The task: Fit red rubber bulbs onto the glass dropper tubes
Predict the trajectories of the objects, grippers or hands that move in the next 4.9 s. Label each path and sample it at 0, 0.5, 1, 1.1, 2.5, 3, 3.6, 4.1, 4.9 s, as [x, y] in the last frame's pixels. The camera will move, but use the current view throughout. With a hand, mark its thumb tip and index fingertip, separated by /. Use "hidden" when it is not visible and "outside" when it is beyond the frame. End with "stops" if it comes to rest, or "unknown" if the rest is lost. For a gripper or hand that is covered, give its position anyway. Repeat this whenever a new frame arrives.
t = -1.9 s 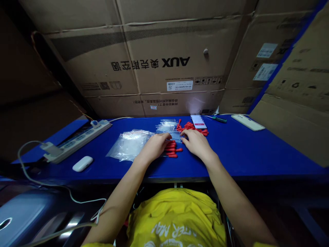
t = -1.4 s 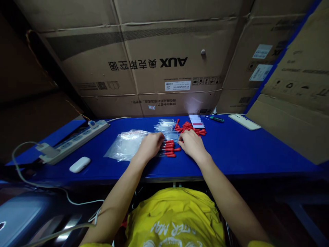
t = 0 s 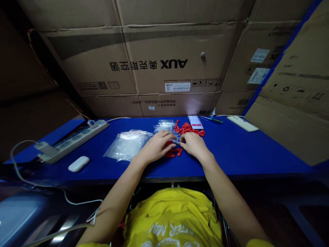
clear glass dropper tube: [176, 142] [175, 141] [172, 138] [171, 138] [165, 128] [167, 129] [167, 130] [168, 133] [173, 141]
red rubber bulb: [180, 152] [180, 152] [180, 152] [180, 152] [172, 128] [172, 128] [172, 128] [172, 130] [177, 140]
left hand: [175, 144]/[178, 142] [172, 142]/[175, 140] [174, 142]/[176, 136] [173, 141]/[174, 139] [165, 131]/[165, 137] [166, 132]/[165, 137] [167, 133]/[165, 139] [169, 135]/[167, 141] [173, 143]/[168, 147]
right hand: [181, 143]/[181, 144] [183, 144]/[179, 142] [176, 138]/[173, 137] [174, 138]/[172, 137] [173, 133]/[173, 129] [172, 132]/[171, 129] [172, 130]/[171, 128] [172, 132]/[171, 130] [177, 141]/[174, 140]

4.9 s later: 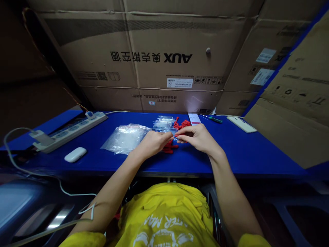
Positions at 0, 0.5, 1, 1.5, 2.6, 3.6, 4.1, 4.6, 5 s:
clear glass dropper tube: [172, 137] [171, 137] [171, 133] [171, 134] [160, 137] hidden hidden hidden hidden
red rubber bulb: [176, 136] [174, 136] [178, 131] [177, 133] [167, 137] stops
clear glass dropper tube: hidden hidden hidden hidden [174, 139] [169, 132] [168, 128] [169, 126] [169, 125]
red rubber bulb: hidden hidden [188, 140] [188, 140] hidden hidden [188, 140] [180, 127] [174, 125]
left hand: [172, 139]/[166, 143] [171, 138]/[167, 141] [169, 134]/[166, 139] [171, 136]/[166, 141] [159, 135]/[159, 138] [169, 134]/[170, 131] [167, 130]/[165, 134] stops
right hand: [176, 137]/[173, 136] [172, 137]/[170, 136] [180, 133]/[179, 129] [179, 133]/[178, 131] [177, 141]/[177, 140] [175, 133]/[174, 134] [190, 140]/[185, 138] [179, 129]/[181, 126] [172, 127]/[175, 126]

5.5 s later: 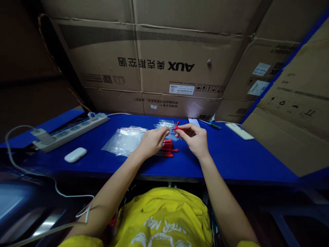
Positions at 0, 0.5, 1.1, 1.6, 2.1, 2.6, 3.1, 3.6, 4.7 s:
clear glass dropper tube: [171, 129] [171, 130] [171, 130] [171, 131] [171, 132] [173, 137] stops
red rubber bulb: [176, 128] [176, 129] [175, 129] [176, 130] [175, 131] [178, 136] [181, 134] [181, 137] [179, 137]
left hand: [168, 133]/[166, 138] [168, 133]/[166, 138] [169, 133]/[167, 139] [168, 135]/[168, 138] [169, 136]/[167, 139] [169, 140]/[167, 144] [173, 139]/[170, 143] [173, 140]/[168, 145] [173, 141]/[169, 145]
right hand: [176, 131]/[177, 130] [176, 132]/[177, 130] [176, 130]/[177, 130] [176, 130]/[177, 131] [176, 132]/[177, 132] [177, 139]/[177, 137] [183, 137]/[182, 133] [182, 138]/[182, 137] [180, 137]/[181, 136]

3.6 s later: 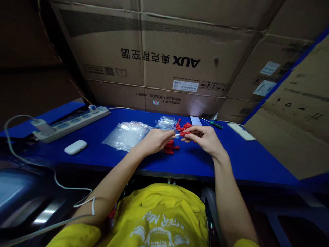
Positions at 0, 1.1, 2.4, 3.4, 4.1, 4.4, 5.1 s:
clear glass dropper tube: [176, 134] [176, 135] [175, 136] [164, 136] hidden hidden hidden
red rubber bulb: [183, 134] [182, 134] [180, 135] [170, 137] [171, 136] [171, 136] hidden
clear glass dropper tube: hidden hidden hidden hidden [176, 139] [176, 139] [179, 127]
left hand: [174, 137]/[170, 141] [174, 138]/[170, 142] [175, 137]/[170, 143] [166, 135]/[166, 137] [164, 136]/[164, 139] [165, 137]/[165, 138] [167, 136]/[166, 135]
right hand: [185, 135]/[184, 134] [183, 134]/[183, 134] [180, 136]/[181, 135] [172, 138]/[171, 137] [178, 140]/[177, 138] [180, 140]/[179, 140] [184, 129]/[182, 129]

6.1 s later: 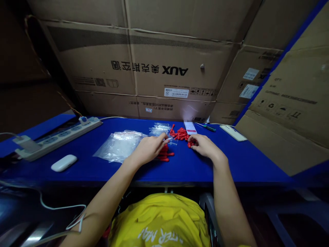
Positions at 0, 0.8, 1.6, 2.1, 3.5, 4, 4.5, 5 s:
red rubber bulb: [190, 145] [181, 137] [174, 134] [173, 135] [174, 137] stops
right hand: [193, 147]/[188, 143] [183, 140]/[183, 141] [173, 137]/[175, 137] [172, 138]/[175, 137] [171, 139]/[175, 138] [172, 141]/[174, 140] [175, 138]/[176, 139] [173, 139]/[175, 139]

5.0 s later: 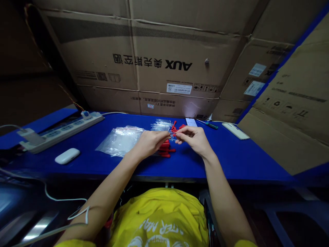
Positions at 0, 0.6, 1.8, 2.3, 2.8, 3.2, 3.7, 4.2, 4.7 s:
left hand: [168, 138]/[169, 138] [168, 138]/[168, 139] [168, 138]/[169, 138] [169, 137]/[170, 137] [170, 137]/[167, 143] [172, 138]/[168, 145] [172, 138]/[170, 144] [172, 139]/[167, 146] [171, 140]/[167, 147]

